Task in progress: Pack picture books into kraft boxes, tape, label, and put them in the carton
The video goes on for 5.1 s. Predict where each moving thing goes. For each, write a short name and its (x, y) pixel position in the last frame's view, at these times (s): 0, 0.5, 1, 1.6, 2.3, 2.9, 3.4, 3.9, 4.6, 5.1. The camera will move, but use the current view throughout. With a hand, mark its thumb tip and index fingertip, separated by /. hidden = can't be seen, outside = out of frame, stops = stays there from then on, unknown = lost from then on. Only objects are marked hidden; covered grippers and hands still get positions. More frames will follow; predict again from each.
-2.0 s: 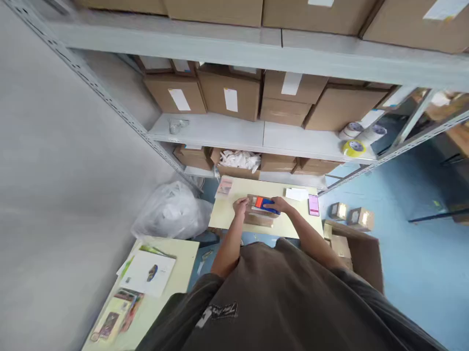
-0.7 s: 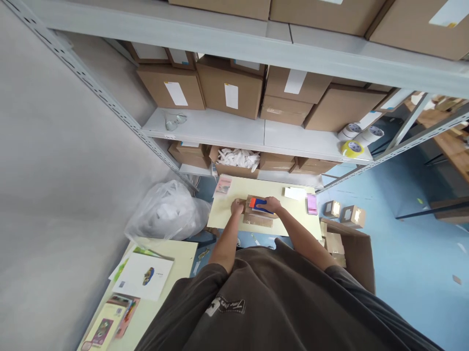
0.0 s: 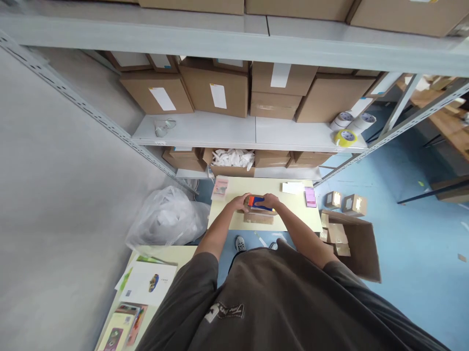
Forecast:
small kraft box: (258, 214) (262, 207) (264, 207) (265, 207) (264, 207) (263, 207) (264, 202) stops
orange and blue tape dispenser: (258, 203) (288, 203) (298, 205) (286, 203) (296, 211) stops
left hand: (248, 213)/(251, 195) (247, 212)/(251, 194) (248, 212)/(250, 194) (248, 213)/(252, 195) (249, 212)/(252, 193) (254, 200)/(245, 192) (256, 210)/(252, 204) (256, 211)/(252, 204) (258, 200)/(256, 199) (260, 213)/(257, 206)
right hand: (254, 205)/(263, 202) (284, 207)/(292, 205) (294, 208)/(299, 205) (283, 203)/(286, 204) (276, 207)/(276, 206) unknown

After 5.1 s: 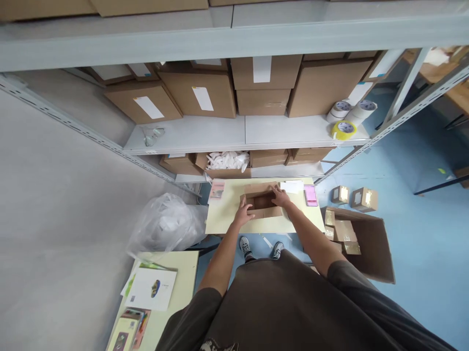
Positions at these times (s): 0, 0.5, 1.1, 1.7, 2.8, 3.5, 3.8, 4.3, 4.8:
small pink picture book: (217, 189) (217, 189) (217, 189) (217, 189) (216, 191) (214, 184) (235, 188) (266, 196) (258, 204)
left hand: (256, 216)/(253, 209) (256, 213)/(255, 211) (254, 215)/(253, 212) (254, 216)/(254, 212) (210, 197)/(210, 193) unknown
right hand: (272, 201)/(270, 188) (268, 197)/(269, 189) (270, 192)/(271, 192) (272, 193)/(271, 184) (217, 199)/(219, 193) (221, 185)/(225, 181) (241, 187)/(243, 188) (274, 196)/(269, 191) (271, 197)/(267, 188)

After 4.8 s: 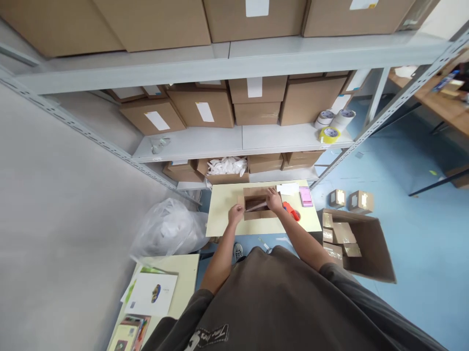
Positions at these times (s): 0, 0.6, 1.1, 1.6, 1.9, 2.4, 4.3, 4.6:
orange and blue tape dispenser: (292, 212) (292, 212) (292, 212) (292, 212) (292, 212) (292, 212) (267, 200) (262, 203)
left hand: (243, 208)/(243, 205) (255, 222)/(251, 205) (247, 210)/(246, 204) (249, 210)/(245, 187) (249, 207)/(248, 193) (249, 212)/(247, 198) (250, 202)/(243, 198) (247, 203)/(241, 197)
right hand: (269, 198)/(264, 190) (284, 204)/(289, 198) (269, 208)/(268, 204) (267, 208)/(269, 187) (271, 206)/(268, 194) (269, 209)/(267, 199) (267, 202)/(272, 205) (261, 205)/(267, 207)

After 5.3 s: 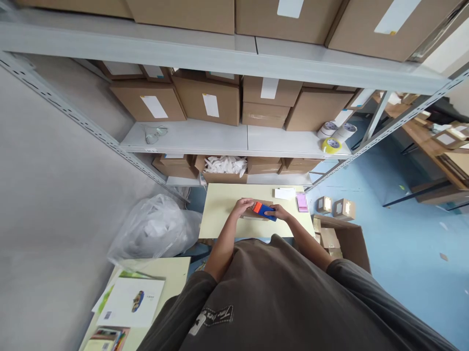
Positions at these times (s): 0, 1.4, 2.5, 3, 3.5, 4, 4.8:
small kraft box: (254, 211) (254, 211) (254, 211) (254, 211) (253, 210) (265, 211) (249, 206)
orange and blue tape dispenser: (265, 211) (265, 202) (267, 205) (263, 206) (260, 205) (280, 210) (266, 201)
left hand: (255, 202)/(254, 202) (255, 197)/(257, 197) (236, 198)/(235, 199) (238, 203)/(238, 205) (241, 201)/(240, 202) (257, 205)/(253, 203) (236, 198)/(232, 197)
right hand: (264, 214)/(269, 214) (265, 208)/(269, 204) (266, 210)/(272, 207) (260, 210)/(267, 208) (258, 210)/(265, 207) (278, 210)/(287, 212) (263, 200)/(274, 203)

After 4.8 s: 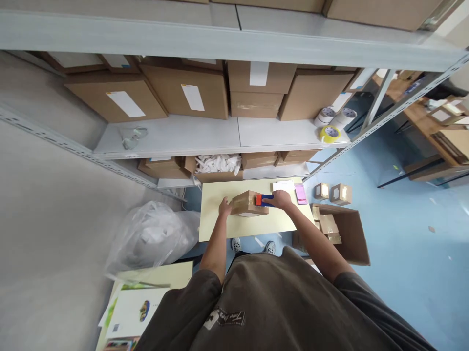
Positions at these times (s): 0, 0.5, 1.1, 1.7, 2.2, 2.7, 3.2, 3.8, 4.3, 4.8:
small kraft box: (248, 205) (254, 207) (261, 206) (244, 205) (268, 209) (266, 207) (246, 205) (262, 206) stops
orange and blue tape dispenser: (265, 200) (257, 201) (293, 209) (246, 202) (280, 208) (305, 215) (256, 201) (287, 208) (281, 212) (294, 212)
left hand: (234, 198)/(229, 197) (246, 197)/(247, 200) (253, 199)/(254, 200) (232, 195)/(234, 196) (256, 202)/(255, 203) (253, 201)/(253, 203) (240, 194)/(238, 192) (258, 198)/(253, 194) stops
right hand: (261, 200)/(273, 201) (253, 201)/(264, 196) (292, 209)/(301, 210) (244, 202)/(253, 204) (278, 208)/(288, 209) (301, 214)/(311, 217) (254, 203)/(264, 201) (286, 207)/(296, 207) (279, 212)/(282, 212) (284, 206)/(280, 205)

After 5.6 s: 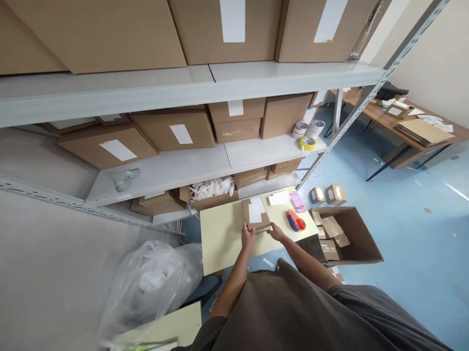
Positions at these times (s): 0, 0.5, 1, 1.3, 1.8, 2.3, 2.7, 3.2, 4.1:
white shipping label: (278, 198) (278, 198) (277, 197) (277, 199) (279, 195) (271, 197) (275, 193) (280, 198) (269, 202)
left hand: (254, 228)/(246, 221) (254, 217)/(245, 210) (273, 199)/(270, 199) (272, 200)/(271, 202) (272, 196)/(270, 200) (261, 197)/(261, 201) (268, 201)/(263, 189) (279, 201)/(278, 192) (264, 200)/(265, 196)
right hand: (268, 232)/(267, 224) (280, 221)/(282, 210) (283, 208)/(279, 200) (284, 209)/(278, 200) (290, 199)/(286, 191) (283, 194)/(283, 194) (281, 195)/(279, 196) (283, 196)/(279, 197) (278, 198)/(273, 194)

